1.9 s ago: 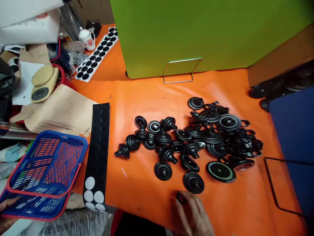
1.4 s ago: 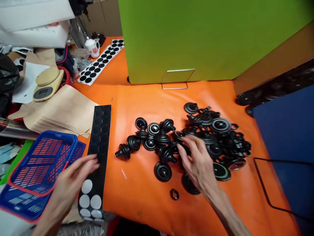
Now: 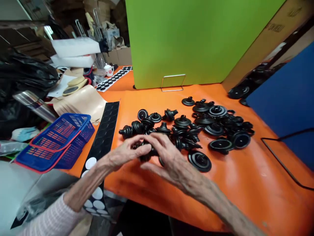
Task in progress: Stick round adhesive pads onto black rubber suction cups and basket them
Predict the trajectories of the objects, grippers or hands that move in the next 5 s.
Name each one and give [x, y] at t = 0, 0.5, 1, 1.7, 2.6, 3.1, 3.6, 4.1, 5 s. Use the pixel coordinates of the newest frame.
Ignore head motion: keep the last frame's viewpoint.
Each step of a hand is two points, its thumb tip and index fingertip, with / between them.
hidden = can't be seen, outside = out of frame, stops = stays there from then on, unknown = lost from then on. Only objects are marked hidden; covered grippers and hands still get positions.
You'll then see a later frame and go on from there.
black suction cup: [144, 151] [131, 205] [128, 187] [124, 189] [130, 209] [134, 211] [126, 168] [129, 165] hidden
small black plastic ring: [180, 171] [180, 171] [181, 170] [176, 184] [143, 209] hidden hidden hidden hidden
left hand: [154, 147]/[157, 144] [126, 186]/[135, 185] [129, 171]/[137, 166] [137, 187]/[126, 172] [141, 205]/[138, 183] [138, 214]/[141, 191] [129, 161]/[125, 154] [128, 158]/[125, 156] [134, 160]/[129, 149]
right hand: [143, 162]/[138, 140] [129, 200]/[134, 184] [177, 169]/[175, 166] [176, 185]/[172, 176] [142, 214]/[139, 195] [140, 209]/[142, 201] [244, 126]/[237, 126] [221, 129]/[218, 118] unknown

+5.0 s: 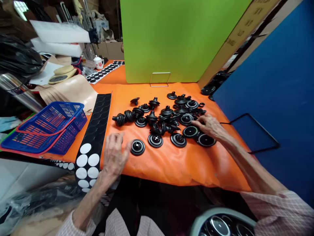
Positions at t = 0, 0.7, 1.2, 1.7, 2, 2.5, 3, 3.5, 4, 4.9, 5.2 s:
black suction cup: [137, 147] [133, 157] [135, 161] [140, 164] [139, 166] [143, 164] [130, 135] [124, 136] stops
black suction cup: [156, 140] [156, 140] [156, 140] [156, 140] [156, 140] [156, 140] [156, 140] [158, 144] [139, 156] [145, 162] [146, 163]
small black plastic ring: hidden [169, 157] [168, 158] [149, 167] hidden hidden hidden hidden hidden hidden hidden
small black plastic ring: hidden hidden hidden hidden hidden hidden hidden [213, 124] [177, 159] [154, 169] hidden
left hand: [129, 140]/[124, 132] [140, 157]/[133, 148] [136, 162]/[136, 153] [144, 166]/[142, 153] [146, 168]/[144, 155] [146, 165]/[145, 154] [136, 133]/[130, 126] [159, 146]/[158, 139] [147, 159]/[138, 149] [150, 167]/[145, 153] [149, 169]/[146, 153]

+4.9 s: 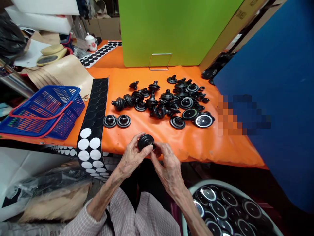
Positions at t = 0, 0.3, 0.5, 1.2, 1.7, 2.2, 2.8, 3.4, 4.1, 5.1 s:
black suction cup: [146, 143] [147, 143] [149, 143] [129, 118] stops
black suction cup: [178, 122] [178, 122] [178, 122] [180, 122] [164, 133] [149, 138] [152, 138] [153, 136] [156, 137] [130, 117]
small black plastic ring: hidden hidden hidden [217, 119] [184, 137] [160, 140] hidden hidden hidden hidden
left hand: [151, 146]/[146, 135] [151, 147]/[147, 134] [152, 146]/[149, 134] [181, 124]/[179, 119] [171, 129]/[165, 127] [154, 141]/[151, 132] [158, 141]/[155, 132] [161, 143]/[154, 132] [160, 145]/[159, 137] [158, 120]/[164, 106]
right hand: [153, 151]/[151, 144] [153, 148]/[153, 140] [151, 147]/[152, 142] [212, 119]/[214, 119] [182, 140]/[182, 136] [158, 144]/[159, 136] [160, 142]/[159, 135] [162, 140]/[161, 131] [160, 140]/[159, 136] [210, 106]/[214, 109]

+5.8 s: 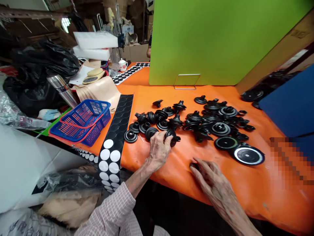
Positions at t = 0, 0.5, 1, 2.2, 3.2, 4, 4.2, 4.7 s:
black suction cup: [169, 137] [157, 154] [164, 163] [170, 167] [174, 164] [182, 165] [179, 165] [159, 140]
small black plastic ring: [194, 166] [189, 163] [185, 165] hidden hidden hidden hidden hidden
left hand: [170, 135]/[172, 135] [154, 147]/[153, 149] [165, 158]/[164, 157] [174, 167]/[174, 164] [181, 173]/[178, 161] [186, 180]/[182, 165] [182, 176]/[180, 166] [158, 135]/[153, 128]
right hand: [194, 167]/[191, 160] [188, 165]/[189, 155] [184, 169]/[183, 161] [175, 170]/[172, 168] [182, 173]/[178, 160] [187, 174]/[183, 163] [182, 172]/[180, 166] [276, 151]/[262, 146]

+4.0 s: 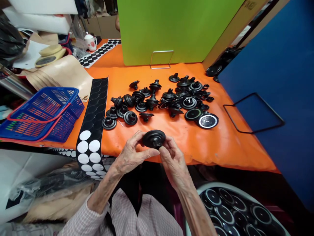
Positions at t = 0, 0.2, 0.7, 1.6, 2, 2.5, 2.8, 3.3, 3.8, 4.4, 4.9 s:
black suction cup: [154, 139] [152, 139] [136, 121] [132, 122] stops
black suction cup: [146, 117] [146, 117] [146, 117] [143, 142] [142, 142] [142, 142] [147, 145] [150, 144] [152, 138] [139, 115] [139, 115]
black suction cup: hidden hidden hidden hidden hidden hidden hidden [175, 111] [175, 111] [170, 118] [167, 124]
small black plastic ring: hidden hidden hidden [177, 138] [173, 140] [170, 146] [157, 149] hidden hidden hidden hidden
left hand: [159, 151]/[156, 139] [156, 148]/[155, 140] [135, 117]/[129, 110] [146, 137]/[143, 140] [142, 137]/[142, 139] [143, 138]/[143, 139] [149, 142]/[149, 142] [156, 147]/[154, 141] [158, 133]/[157, 132] [169, 111]/[169, 106] [167, 119]/[166, 122]
right hand: [159, 145]/[157, 137] [156, 145]/[155, 141] [225, 112]/[217, 111] [176, 144]/[175, 139] [173, 143]/[172, 138] [168, 148]/[165, 142] [156, 152]/[155, 144] [159, 150]/[159, 139] [173, 141]/[165, 135] [206, 109]/[206, 112] [199, 109]/[206, 111]

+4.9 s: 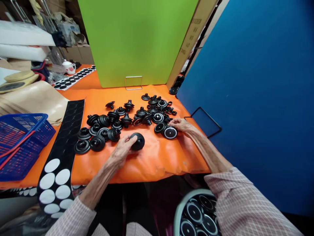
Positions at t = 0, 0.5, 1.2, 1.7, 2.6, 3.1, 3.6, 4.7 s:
black suction cup: [137, 142] [122, 161] [118, 162] [120, 162] [124, 133] stops
black suction cup: [159, 128] [159, 128] [159, 128] [159, 128] [159, 128] [145, 141] [128, 156] [122, 164]
small black plastic ring: hidden hidden hidden hidden hidden hidden [168, 127] [129, 167]
left hand: [136, 136]/[137, 139] [120, 156]/[120, 157] [117, 160]/[120, 156] [124, 166]/[123, 157] [130, 134]/[126, 129] [160, 132]/[162, 127] [126, 150]/[128, 151] [120, 163]/[123, 159]

